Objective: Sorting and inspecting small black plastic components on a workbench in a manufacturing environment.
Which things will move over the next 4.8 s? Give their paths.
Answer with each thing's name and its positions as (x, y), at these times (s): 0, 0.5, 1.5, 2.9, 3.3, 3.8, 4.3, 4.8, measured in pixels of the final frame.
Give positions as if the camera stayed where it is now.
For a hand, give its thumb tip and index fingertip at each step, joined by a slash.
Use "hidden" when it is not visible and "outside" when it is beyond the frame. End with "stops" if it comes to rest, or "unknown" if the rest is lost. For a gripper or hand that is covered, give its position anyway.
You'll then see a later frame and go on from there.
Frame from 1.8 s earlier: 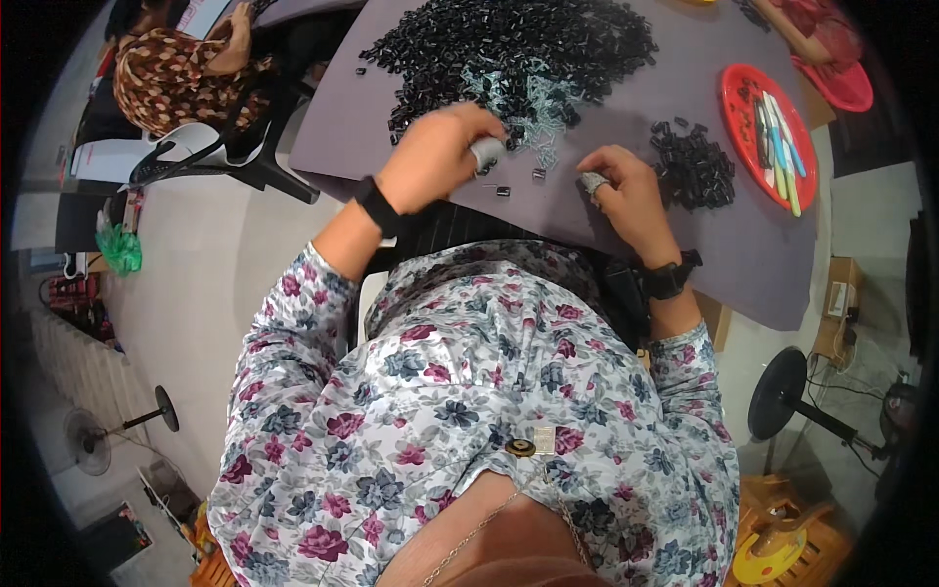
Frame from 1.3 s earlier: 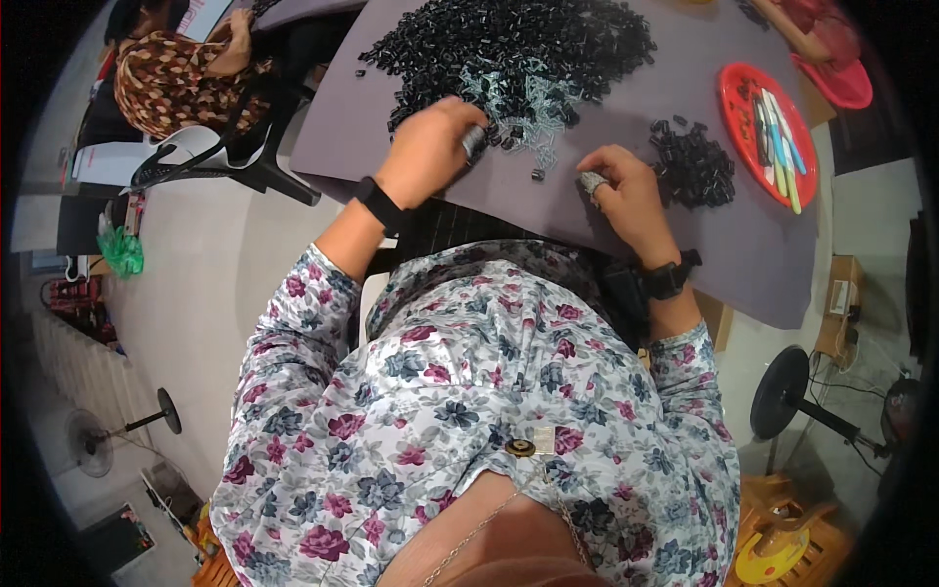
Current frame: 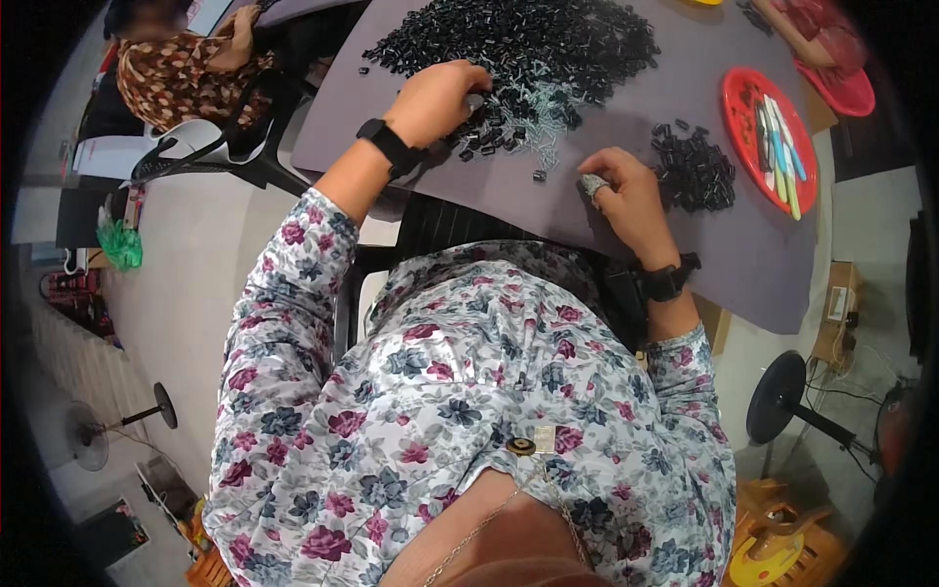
bunch of small black plastic buckles: (461, 91) (470, 100) (493, 111) (477, 124) (482, 130) (492, 132) stops
left hand: (464, 100)/(487, 83) (478, 103)/(493, 87) (467, 101)/(494, 84) (434, 105)/(431, 72) (458, 145)/(456, 114) (405, 131)/(386, 95) (454, 119)/(463, 91) (404, 68)/(386, 48)

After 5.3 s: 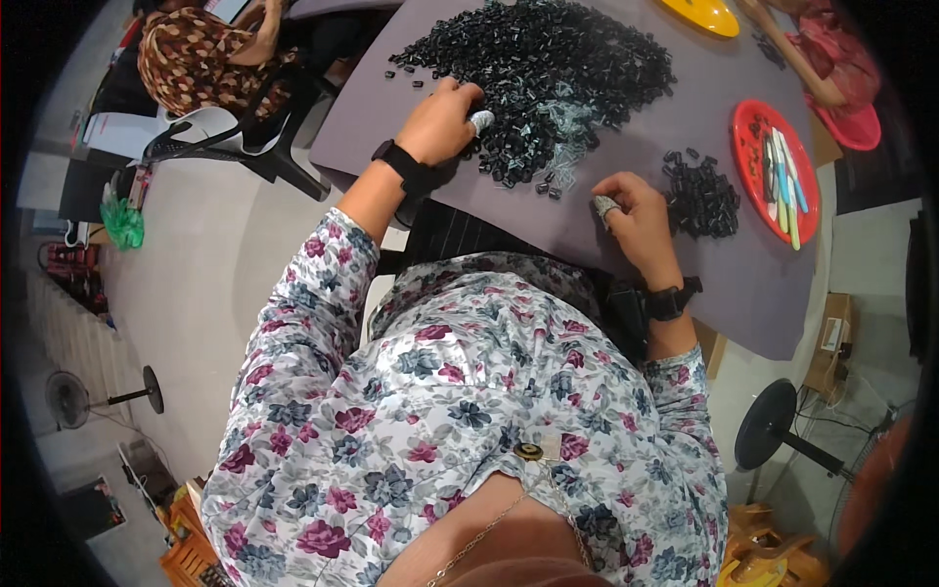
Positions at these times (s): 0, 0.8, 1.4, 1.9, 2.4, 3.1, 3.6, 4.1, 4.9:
small metal wire clip: hidden hidden hidden hidden hidden (580, 195) (551, 190) (586, 185) (589, 195)
left hand: (469, 119)/(476, 98) (447, 169)/(454, 151) (453, 163)/(458, 150) (445, 167)/(459, 149) (450, 163)/(462, 152) (482, 166)/(496, 155) (523, 197)/(548, 189) (505, 148)/(513, 143) (533, 176)/(548, 171)
right hand: (607, 208)/(601, 196) (611, 209)/(603, 195) (608, 209)/(603, 195) (609, 209)/(602, 195) (606, 210)/(600, 197) (590, 206)/(583, 194) (564, 207)/(554, 189) (592, 197)/(591, 185) (599, 205)/(595, 193)

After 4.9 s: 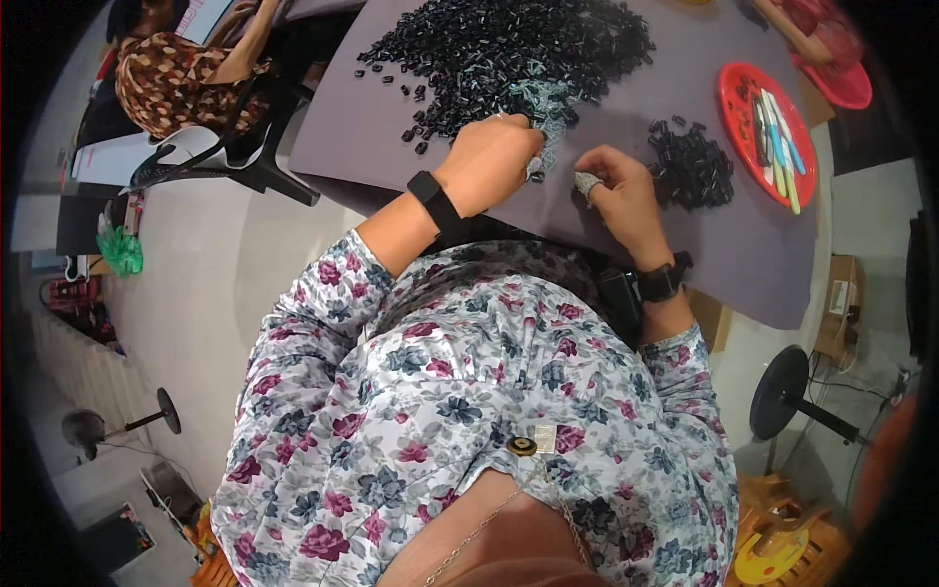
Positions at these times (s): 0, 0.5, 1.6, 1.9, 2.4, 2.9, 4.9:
small black plastic buckle: hidden (529, 147) (542, 153) (547, 153) (538, 148) (510, 146) (537, 164)
small metal wire clip: (574, 173) (572, 170) (553, 151) (552, 152) hidden hidden hidden
left hand: (513, 160)/(528, 153) (497, 149)/(523, 138) (509, 159)/(542, 148) (526, 163)/(545, 157) (514, 159)/(536, 153) (490, 143)/(503, 139) (531, 189)/(556, 161)
right hand: (585, 183)/(579, 171) (583, 181)/(578, 170) (562, 161)/(556, 150) (558, 165)/(553, 146) (557, 163)/(544, 137) (538, 182)/(527, 170) (553, 202)/(552, 183)

